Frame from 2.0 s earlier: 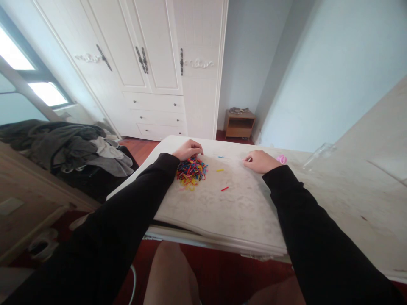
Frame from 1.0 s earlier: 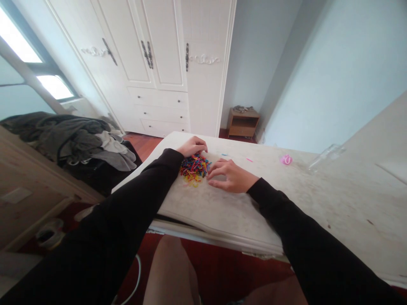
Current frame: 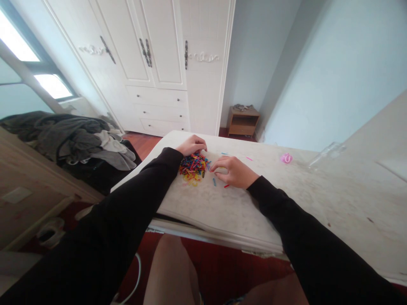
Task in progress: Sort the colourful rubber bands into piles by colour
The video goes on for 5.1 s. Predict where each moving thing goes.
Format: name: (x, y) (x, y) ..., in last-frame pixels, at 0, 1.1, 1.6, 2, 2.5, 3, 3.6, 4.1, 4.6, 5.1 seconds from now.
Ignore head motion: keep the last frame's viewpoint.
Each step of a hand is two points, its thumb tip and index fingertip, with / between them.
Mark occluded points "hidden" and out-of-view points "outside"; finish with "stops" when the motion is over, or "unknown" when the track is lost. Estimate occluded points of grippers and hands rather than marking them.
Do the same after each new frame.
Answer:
black rubber band: hidden hidden hidden hidden (206, 174) (207, 174) (251, 167) (250, 170) (250, 171) hidden
right hand: (217, 173)/(210, 174) (200, 177)/(199, 175) (204, 178)/(201, 182) (207, 176)/(204, 181) (209, 175)/(204, 177) (209, 175)/(203, 177) (257, 166)/(253, 167) (258, 172)/(251, 171) (256, 171)/(249, 171) (251, 168)/(248, 169)

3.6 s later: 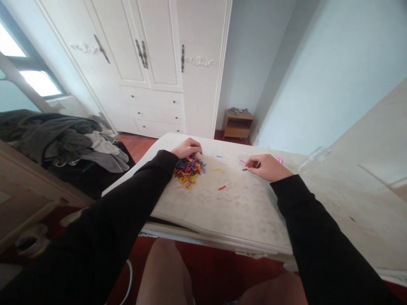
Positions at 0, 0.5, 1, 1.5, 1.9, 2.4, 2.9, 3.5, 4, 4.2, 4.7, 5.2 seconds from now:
left hand: (202, 152)/(201, 156) (201, 152)/(201, 156) (201, 152)/(201, 156) (200, 152)/(198, 154) (205, 161)/(207, 160) (202, 162)/(202, 162) (197, 159)/(205, 162) (198, 160)/(205, 161) (197, 160)/(202, 162) (198, 159)/(200, 161) (201, 158)/(206, 158) (201, 159)/(203, 162)
right hand: (251, 169)/(247, 169) (251, 175)/(245, 174) (249, 174)/(243, 174) (245, 171)/(242, 172) (243, 169)/(241, 171) (243, 170)/(240, 173) (241, 171)/(239, 174) (239, 172)/(236, 174) (237, 174)/(234, 176) (237, 174)/(233, 177) (237, 174)/(233, 177) (237, 171)/(234, 173)

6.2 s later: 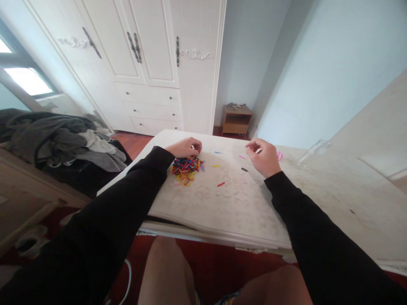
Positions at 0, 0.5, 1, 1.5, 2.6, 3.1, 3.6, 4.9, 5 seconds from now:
red rubber band: hidden hidden hidden hidden hidden (217, 161) (221, 178) (218, 182) (218, 182)
left hand: (196, 154)/(197, 155) (199, 150)/(201, 150) (202, 148)/(202, 148) (202, 148)/(201, 146) (215, 149)/(213, 148) (212, 148)/(210, 147) (213, 150)/(211, 148) stops
right hand: (248, 150)/(246, 150) (246, 151)/(244, 153) (245, 153)/(243, 154) (242, 153)/(242, 156) (207, 176)/(200, 157) (221, 165)/(218, 168) (227, 180)/(220, 179) (216, 172)/(207, 156) (215, 173)/(206, 156)

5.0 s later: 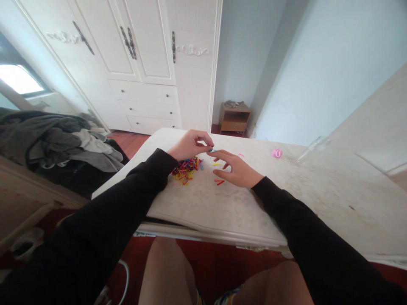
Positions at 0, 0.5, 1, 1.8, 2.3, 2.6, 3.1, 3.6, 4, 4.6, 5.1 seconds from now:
black rubber band: hidden hidden hidden hidden hidden hidden (210, 147) (212, 149) (214, 153) (245, 163) (243, 164)
left hand: (214, 149)/(210, 148) (214, 149)/(211, 147) (212, 146)/(210, 144) (211, 147)/(208, 146) (211, 147)/(207, 146) (211, 148)/(207, 146) (212, 149)/(208, 146) (214, 153)/(209, 150) (214, 156)/(210, 154) (206, 153)/(205, 153) (202, 157)/(203, 158)
right hand: (214, 171)/(205, 155) (214, 171)/(204, 156) (220, 161)/(215, 156) (223, 157)/(220, 155) (221, 182)/(220, 183) (218, 184)/(216, 185) (220, 164)/(219, 167) (214, 156)/(217, 157) (213, 156)/(214, 159) (250, 164)/(248, 167) (243, 166)/(242, 162)

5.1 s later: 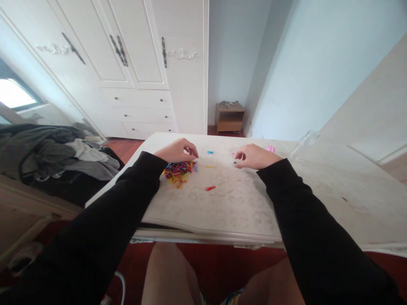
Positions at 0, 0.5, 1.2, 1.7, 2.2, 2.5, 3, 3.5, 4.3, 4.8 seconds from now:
blue rubber band: hidden hidden (201, 167) (201, 167) (201, 167) (201, 166) (199, 157) (204, 152) (210, 152) (210, 152)
left hand: (196, 158)/(197, 160) (192, 163)/(196, 162) (195, 156)/(198, 154) (199, 166)/(199, 165) (194, 161)/(195, 162) (199, 167)/(201, 168) (193, 158)/(196, 158) (200, 151)/(202, 154) (188, 152)/(191, 154) (187, 153)/(192, 152)
right hand: (237, 165)/(236, 162) (241, 164)/(236, 166) (232, 158)/(231, 161) (232, 158)/(231, 161) (234, 154)/(234, 157) (235, 151)/(234, 155) (233, 151)/(233, 155) (209, 164)/(203, 160) (214, 160)/(212, 155) (213, 159)/(212, 155)

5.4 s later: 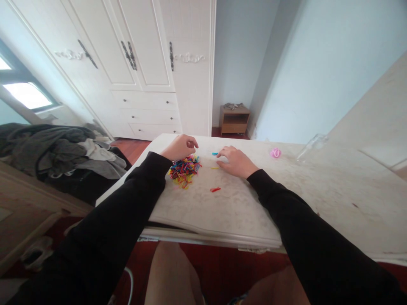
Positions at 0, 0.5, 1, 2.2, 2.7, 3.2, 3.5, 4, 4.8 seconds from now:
left hand: (193, 151)/(197, 150) (202, 151)/(204, 149) (193, 155)/(196, 153) (193, 152)/(199, 150) (197, 152)/(198, 150) (196, 152)/(199, 151) (198, 152)/(199, 151) (198, 152)/(199, 152) (202, 153)/(202, 152)
right hand: (218, 161)/(217, 160) (209, 168)/(202, 160) (217, 162)/(215, 154) (216, 162)/(215, 158) (216, 162)/(215, 160) (217, 164)/(215, 161) (215, 162)/(215, 160) (215, 163)/(216, 160) (210, 161)/(211, 165)

